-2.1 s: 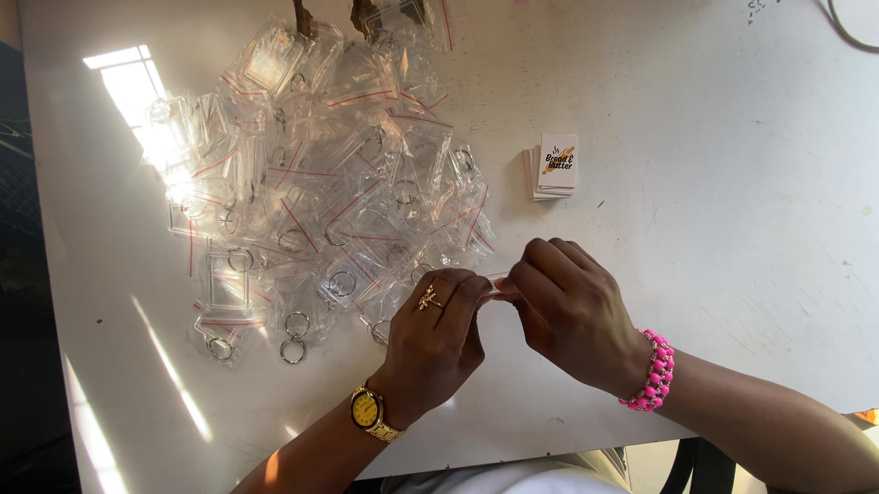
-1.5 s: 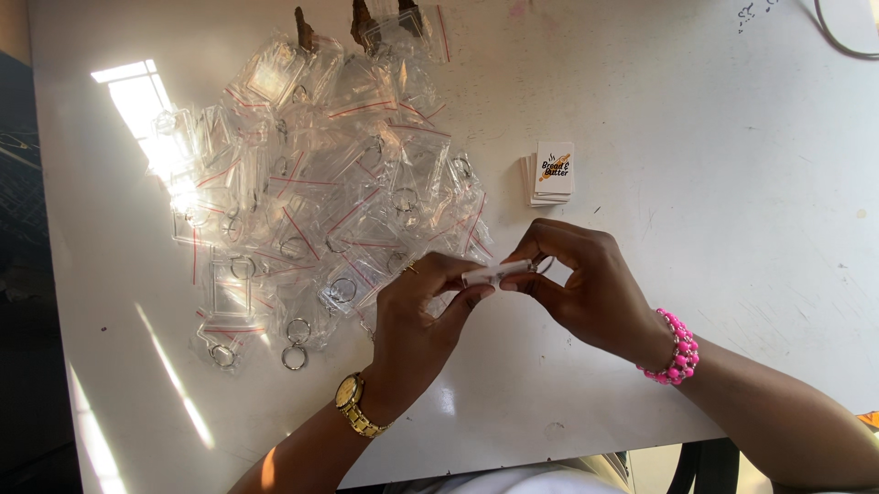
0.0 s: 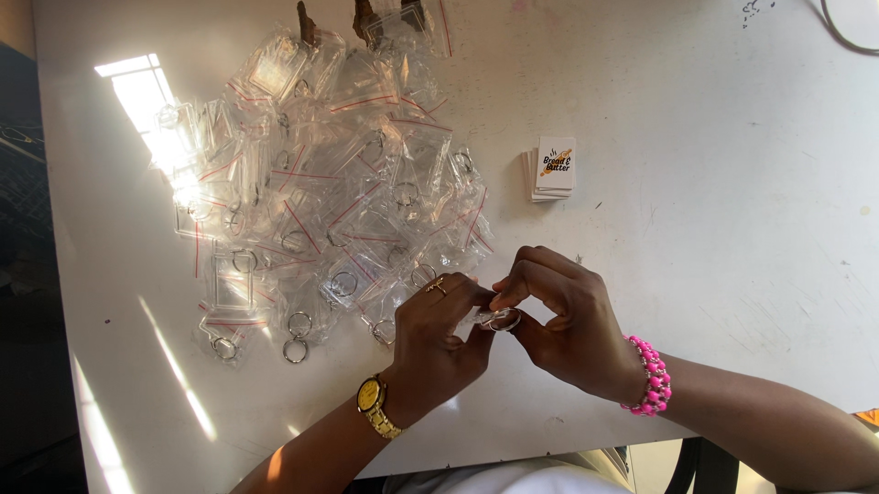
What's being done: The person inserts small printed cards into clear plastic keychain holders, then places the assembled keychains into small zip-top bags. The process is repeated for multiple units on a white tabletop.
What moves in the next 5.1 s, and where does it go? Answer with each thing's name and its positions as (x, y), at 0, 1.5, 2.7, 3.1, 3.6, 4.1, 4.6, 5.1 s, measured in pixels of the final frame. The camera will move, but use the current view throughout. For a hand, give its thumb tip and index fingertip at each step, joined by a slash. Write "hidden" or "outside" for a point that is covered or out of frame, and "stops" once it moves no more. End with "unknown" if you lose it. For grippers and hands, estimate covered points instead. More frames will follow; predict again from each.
clear keychain with printed card: (494, 316) (495, 285) (492, 280) (495, 270) (500, 274) (492, 290) (502, 263) (518, 275)
left hand: (487, 307)/(492, 310) (481, 289)/(491, 277) (469, 284)/(469, 283) (475, 277)/(478, 268) (480, 275)/(483, 263) (483, 293)/(484, 295) (498, 293)/(503, 288) (504, 294)/(528, 312)
right hand: (493, 308)/(497, 307) (502, 269)/(510, 287) (485, 288)/(502, 286) (490, 279)/(491, 257) (491, 285)/(496, 274) (493, 291)/(498, 284) (524, 235)/(518, 229) (519, 251)/(520, 237)

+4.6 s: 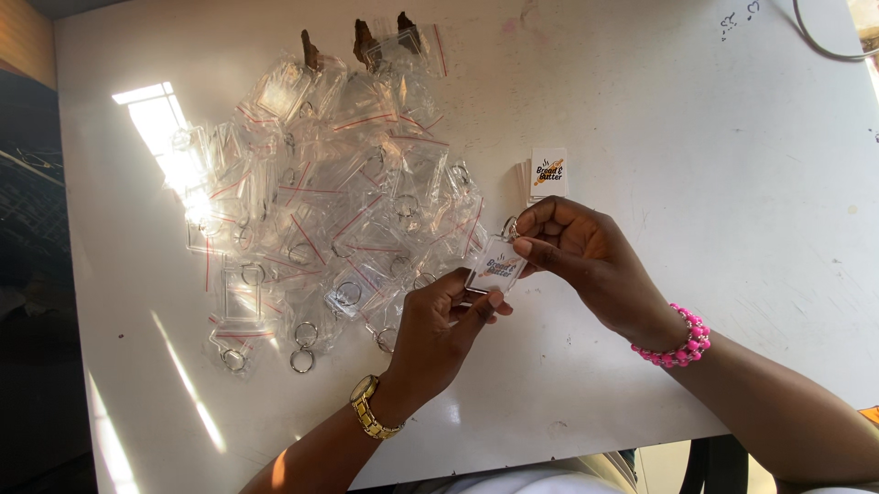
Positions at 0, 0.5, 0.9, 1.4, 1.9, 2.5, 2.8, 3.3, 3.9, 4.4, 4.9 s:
clear keychain with printed card: (499, 266) (514, 277) (552, 264) (559, 285) (509, 279) (578, 253) (689, 193) (713, 154) (700, 147) (697, 133) (689, 138)
left hand: (496, 295)/(501, 291) (501, 294)/(525, 313) (514, 316)/(517, 293) (531, 327)/(535, 317) (507, 310)/(502, 324) (518, 318)/(519, 328) (523, 309)/(526, 294) (516, 297)/(521, 288) (510, 303)/(515, 299) (512, 310)/(519, 307) (541, 365)/(552, 353)
right hand: (518, 238)/(513, 233) (514, 253)/(515, 240) (556, 236)/(534, 215) (581, 215)/(508, 232) (511, 284)/(494, 246) (604, 198)/(595, 212) (695, 167)/(685, 177) (753, 113)/(731, 95) (700, 180)/(698, 115) (698, 164)/(706, 100) (684, 161)/(712, 109)

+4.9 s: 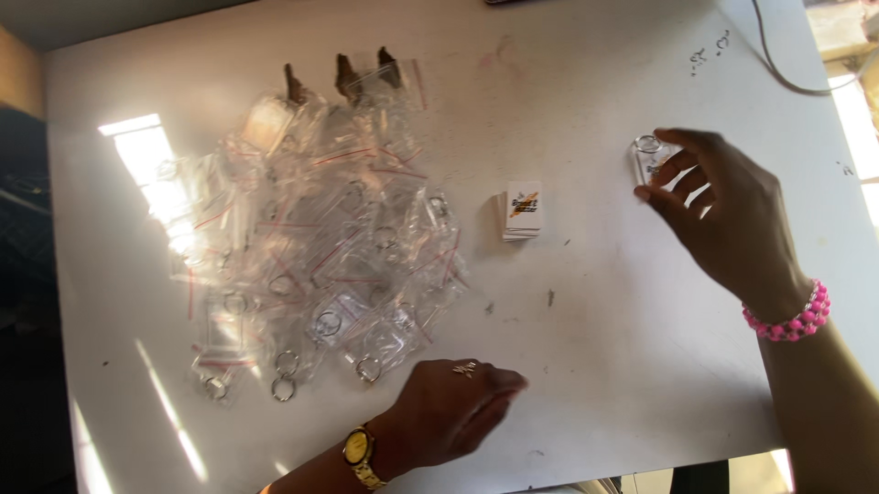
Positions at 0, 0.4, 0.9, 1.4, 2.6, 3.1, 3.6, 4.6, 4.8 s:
small zip-top bag: hidden hidden hidden (399, 331) (483, 277) (456, 281) (446, 293) (453, 315) (458, 304)
empty clear keychain holder: hidden hidden hidden (399, 334) (489, 285) (459, 291) (454, 301) (448, 315) (453, 301)
pile of bagged keychain holders: (305, 233) (305, 233) (305, 233) (305, 233) (277, 223) (277, 231) stops
left hand: (508, 396)/(519, 384) (485, 370)/(469, 381) (521, 408)/(491, 412) (518, 413)/(488, 418) (398, 283)/(396, 258) (448, 329)/(422, 284) (436, 300)/(449, 290) (463, 317)/(453, 294) (471, 342)/(455, 337)
right hand: (637, 193)/(660, 142) (440, 277)/(428, 247) (381, 341)/(382, 303) (384, 364)/(375, 336) (504, 282)/(486, 265) (478, 300)/(474, 287) (489, 297)/(488, 300) (484, 334)/(491, 336) (482, 330)/(502, 334)

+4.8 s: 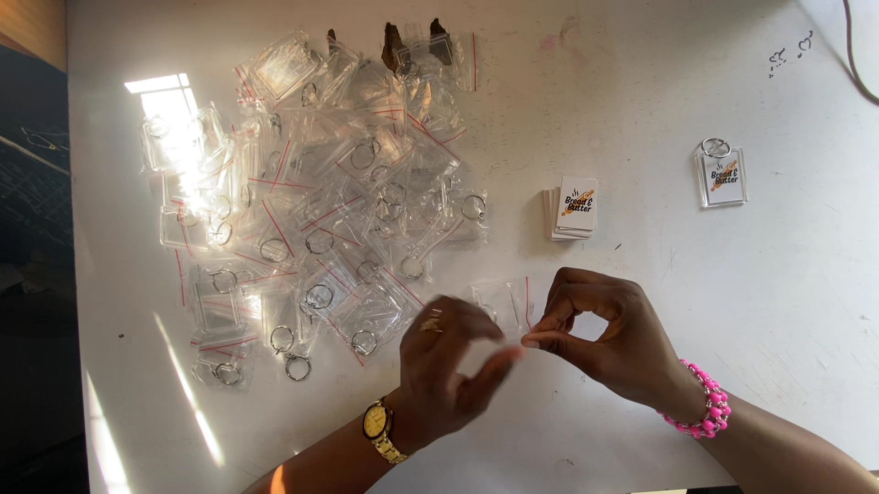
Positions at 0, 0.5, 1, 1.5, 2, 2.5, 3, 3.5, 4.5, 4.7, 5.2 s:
left hand: (516, 347)/(498, 340) (516, 325)/(509, 332) (513, 322)/(507, 325) (529, 330)/(524, 284) (521, 318)/(516, 299) (527, 330)/(523, 307) (516, 320)/(517, 310) (517, 328)/(522, 310) (509, 321)/(486, 317) (514, 324)/(491, 315) (511, 324)/(497, 313)
right hand: (523, 336)/(543, 342) (515, 338)/(520, 330) (530, 309)/(507, 298) (525, 311)/(538, 287) (528, 302)/(548, 292) (520, 317)/(573, 302) (530, 311)/(563, 305) (522, 319)/(543, 307) (509, 336)/(509, 316) (505, 348)/(505, 320) (519, 331)/(516, 324)

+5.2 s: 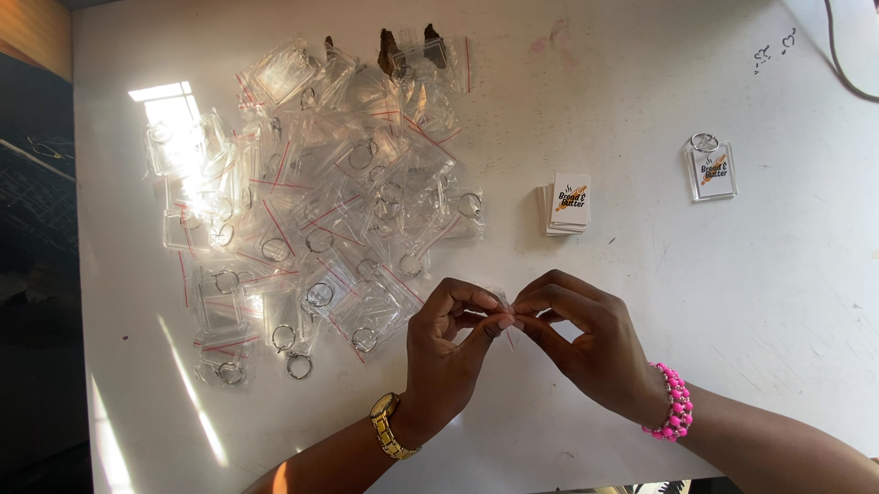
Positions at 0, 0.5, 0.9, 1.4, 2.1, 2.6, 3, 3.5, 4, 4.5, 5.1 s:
small zip-top bag: (500, 309) (500, 308) (500, 311) (514, 324) (505, 279) (500, 285) (355, 244) hidden hidden hidden hidden
empty clear keychain holder: (496, 299) (496, 298) (491, 300) (514, 321) (519, 278) (523, 278) (547, 246) (536, 290) (506, 296) (502, 316) (515, 321)
left hand: (507, 314)/(492, 304) (507, 319)/(483, 305) (514, 333)/(481, 322) (520, 350)/(486, 352) (479, 294)/(471, 282) (466, 287)/(468, 286) (323, 228)/(328, 232) (427, 285)/(416, 250) (481, 308)/(486, 299) (519, 355)/(511, 275) (533, 362)/(522, 282)
right hand: (514, 322)/(511, 314) (519, 323)/(512, 310) (518, 325)/(509, 317) (520, 321)/(522, 297) (551, 283)/(539, 272) (542, 286)/(533, 285) (568, 261)/(561, 257) (560, 300)/(565, 308) (551, 302)/(545, 285) (527, 315)/(520, 321) (525, 338)/(526, 317)

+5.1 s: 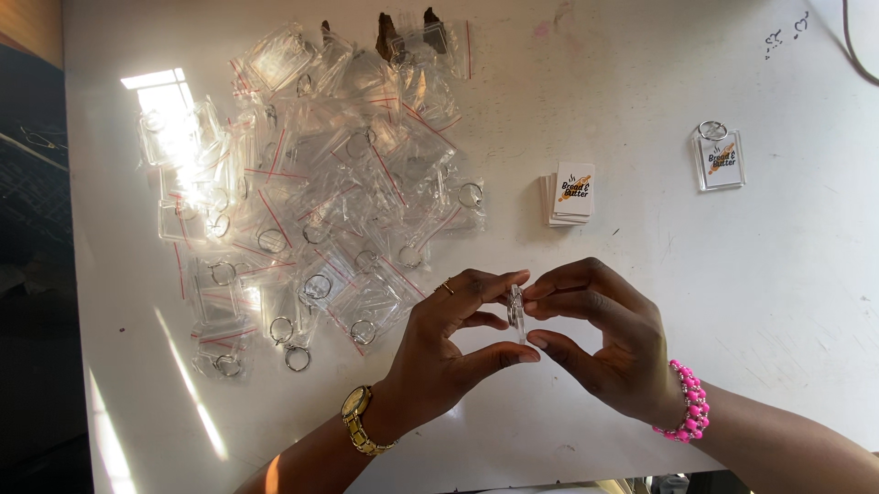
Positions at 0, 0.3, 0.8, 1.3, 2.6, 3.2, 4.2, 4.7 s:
empty clear keychain holder: (518, 314) (524, 319) (539, 332) (521, 345) (494, 296) (512, 315) (521, 311) (520, 311)
clear keychain cover plate: (523, 321) (529, 324) (543, 337) (526, 348) (579, 290) hidden hidden hidden
small printed card: (574, 189) (574, 189) (574, 189) (574, 189) (574, 189) (574, 189) (584, 185) (587, 173)
left hand: (536, 356)/(526, 274) (538, 363)/(536, 280) (544, 357)/(560, 302) (524, 350)/(548, 298) (466, 275)/(513, 257) (513, 319)/(498, 310) (522, 314)/(528, 312) (521, 315)/(528, 313)
right hand: (529, 332)/(530, 310) (538, 337)/(543, 331) (558, 340)/(550, 343) (499, 409)/(537, 319) (590, 282)/(602, 265) (588, 197)/(601, 153) (587, 181)/(601, 167) (600, 156)/(602, 156)

